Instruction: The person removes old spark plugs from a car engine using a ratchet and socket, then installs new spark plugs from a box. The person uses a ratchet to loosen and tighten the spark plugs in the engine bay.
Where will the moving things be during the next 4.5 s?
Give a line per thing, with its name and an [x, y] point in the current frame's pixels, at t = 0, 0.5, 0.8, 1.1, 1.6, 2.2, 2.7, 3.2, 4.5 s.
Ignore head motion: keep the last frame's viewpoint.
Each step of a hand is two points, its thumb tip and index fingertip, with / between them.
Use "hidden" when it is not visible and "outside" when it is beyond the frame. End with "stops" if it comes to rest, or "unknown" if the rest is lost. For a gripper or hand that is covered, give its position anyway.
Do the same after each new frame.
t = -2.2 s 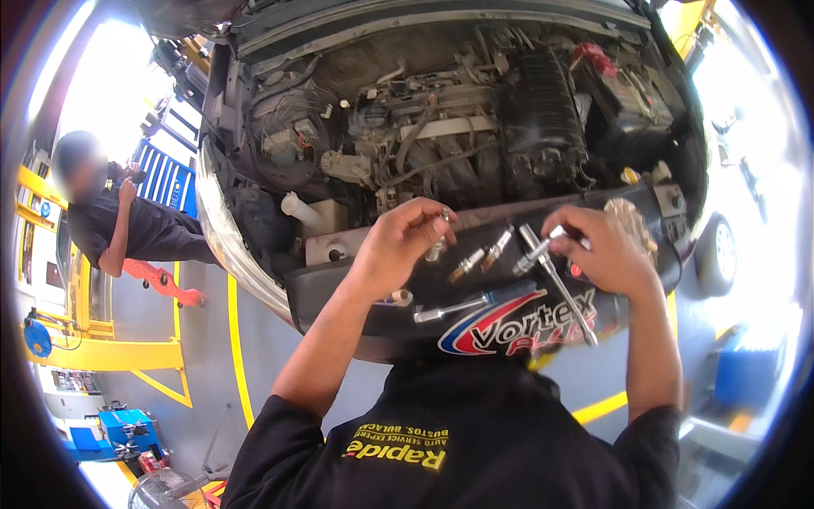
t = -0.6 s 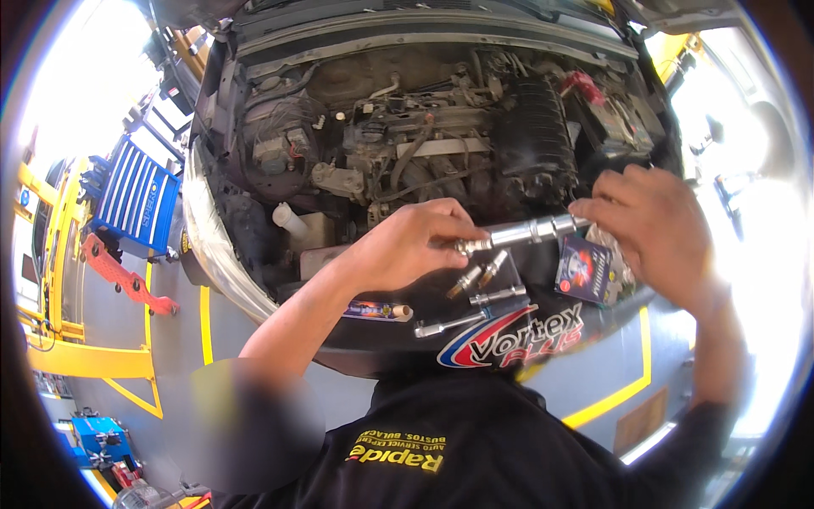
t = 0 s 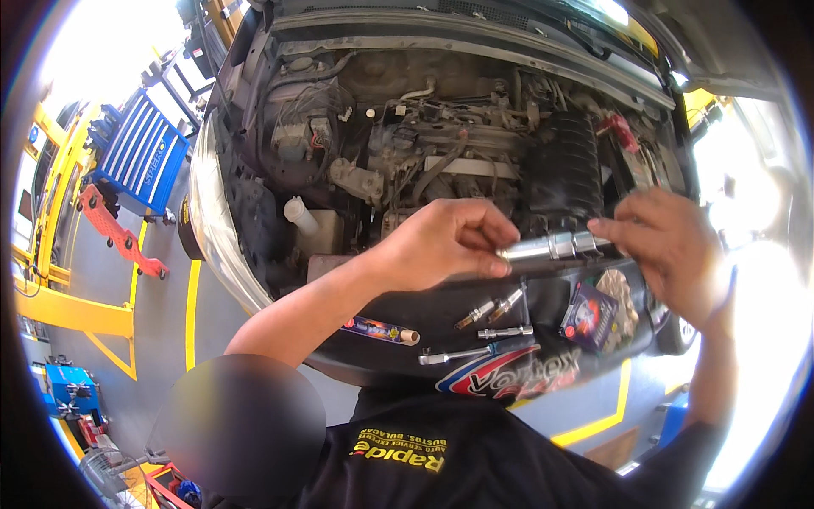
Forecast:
long chrome extension with spark plug socket: [579, 242] [589, 213] [563, 163] [518, 84] [482, 94] [469, 101] [473, 98] stops
left hand: [499, 267]/[509, 246] [509, 234]/[536, 200] [502, 195]/[529, 160] [484, 112]/[494, 94] [469, 121]/[471, 112] [475, 116]/[472, 101] [471, 125]/[467, 116] [471, 120]/[470, 113] [479, 109]/[473, 99]
right hand: [640, 242]/[614, 225] [648, 219]/[616, 199] [611, 159]/[589, 150] [548, 84]/[549, 78] [496, 83]/[491, 80] [477, 94]/[473, 90] [477, 89]/[482, 84] [472, 91]/[479, 86] [471, 81]/[485, 81]

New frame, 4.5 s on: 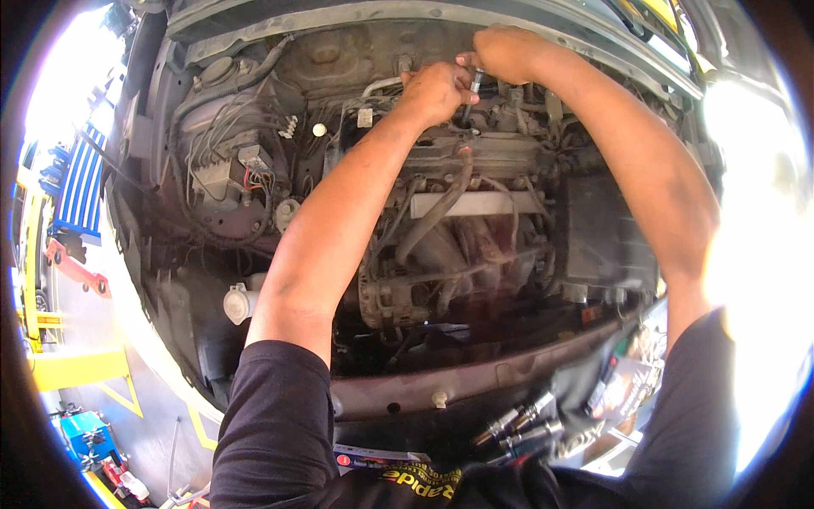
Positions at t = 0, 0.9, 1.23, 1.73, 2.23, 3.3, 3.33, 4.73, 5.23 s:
right hand: [468, 65]/[487, 63] [480, 64]/[501, 66] [485, 71]/[491, 66] [474, 72]/[490, 69] [471, 74]/[484, 73] [460, 77]/[473, 74] [456, 84]/[467, 75] [478, 76]/[493, 74] [475, 74]/[498, 71]

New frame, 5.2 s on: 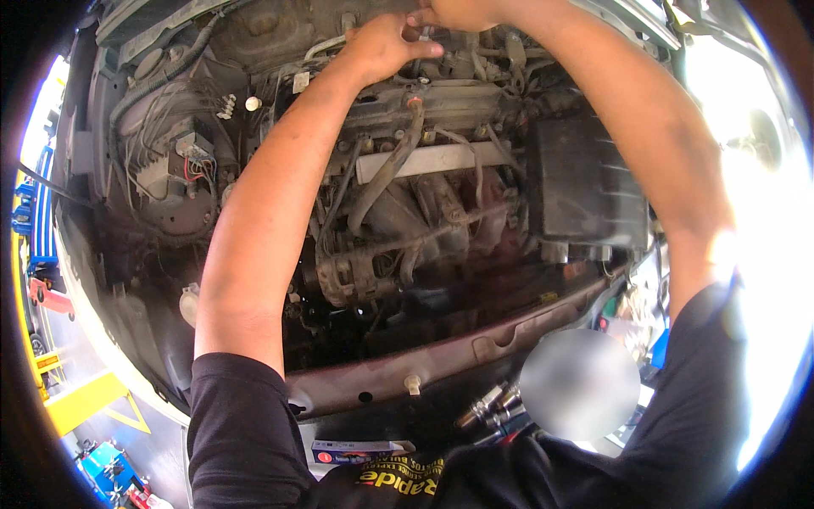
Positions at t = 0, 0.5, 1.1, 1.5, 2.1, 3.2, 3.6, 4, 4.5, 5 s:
long chrome extension with spark plug socket: [424, 38] [414, 34] hidden hidden hidden [398, 43] [396, 45] [413, 48] [409, 48] [399, 35]
used spark plug: [481, 405] [481, 405] [481, 405] [481, 405] [481, 405] [481, 405] [429, 410] [454, 413] [416, 399] [416, 399]
used spark plug: [510, 396] [510, 396] [510, 396] [510, 396] [510, 396] [483, 405] [476, 409] [469, 413] [435, 399] [435, 399]
left hand: [435, 51]/[419, 32] [432, 48]/[415, 34] [420, 41]/[404, 34] [418, 43]/[405, 34] [431, 44]/[428, 25] [408, 18]/[396, 12] [402, 22]/[391, 11] [418, 23]/[415, 24] [408, 25]/[415, 24] [422, 86]/[413, 71]
right hand: [422, 20]/[449, 15] [431, 19]/[441, 11] [421, 15]/[421, 7] [424, 17]/[423, 10] [443, 64]/[472, 75] [520, 404]/[513, 398] [462, 411]/[461, 399] [493, 404]/[478, 401] [430, 52]/[430, 39] [397, 47]/[404, 36]

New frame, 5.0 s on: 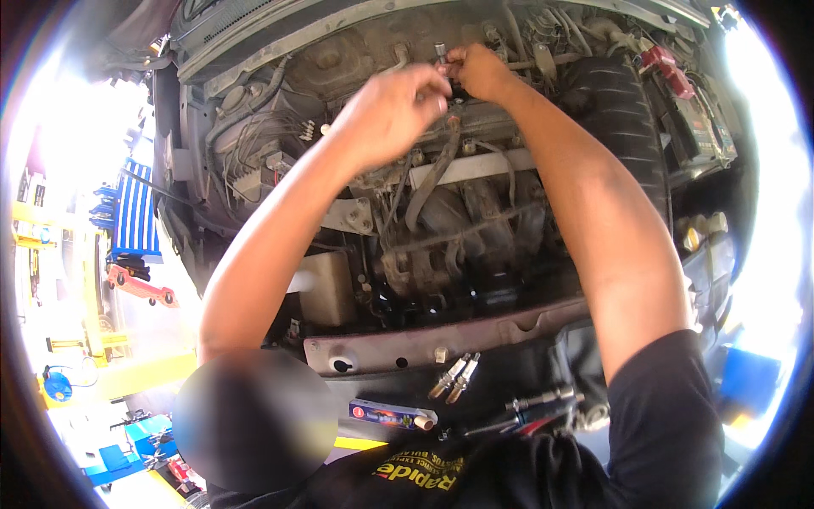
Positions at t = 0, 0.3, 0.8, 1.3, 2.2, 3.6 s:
ratchet with blue handle: [491, 426] [491, 426] [491, 426] [491, 426] [491, 426] [375, 368]
used spark plug: [448, 377] [459, 366] [458, 364] [469, 372] [447, 382] [447, 382]
used spark plug: [463, 378] [468, 369] [471, 358] [482, 366] [462, 379] [462, 379]
left hand: [444, 109]/[440, 97] [461, 383]/[461, 354] [463, 398]/[473, 365] [471, 402]/[487, 377] [389, 373]/[387, 349] [325, 305]/[364, 237]

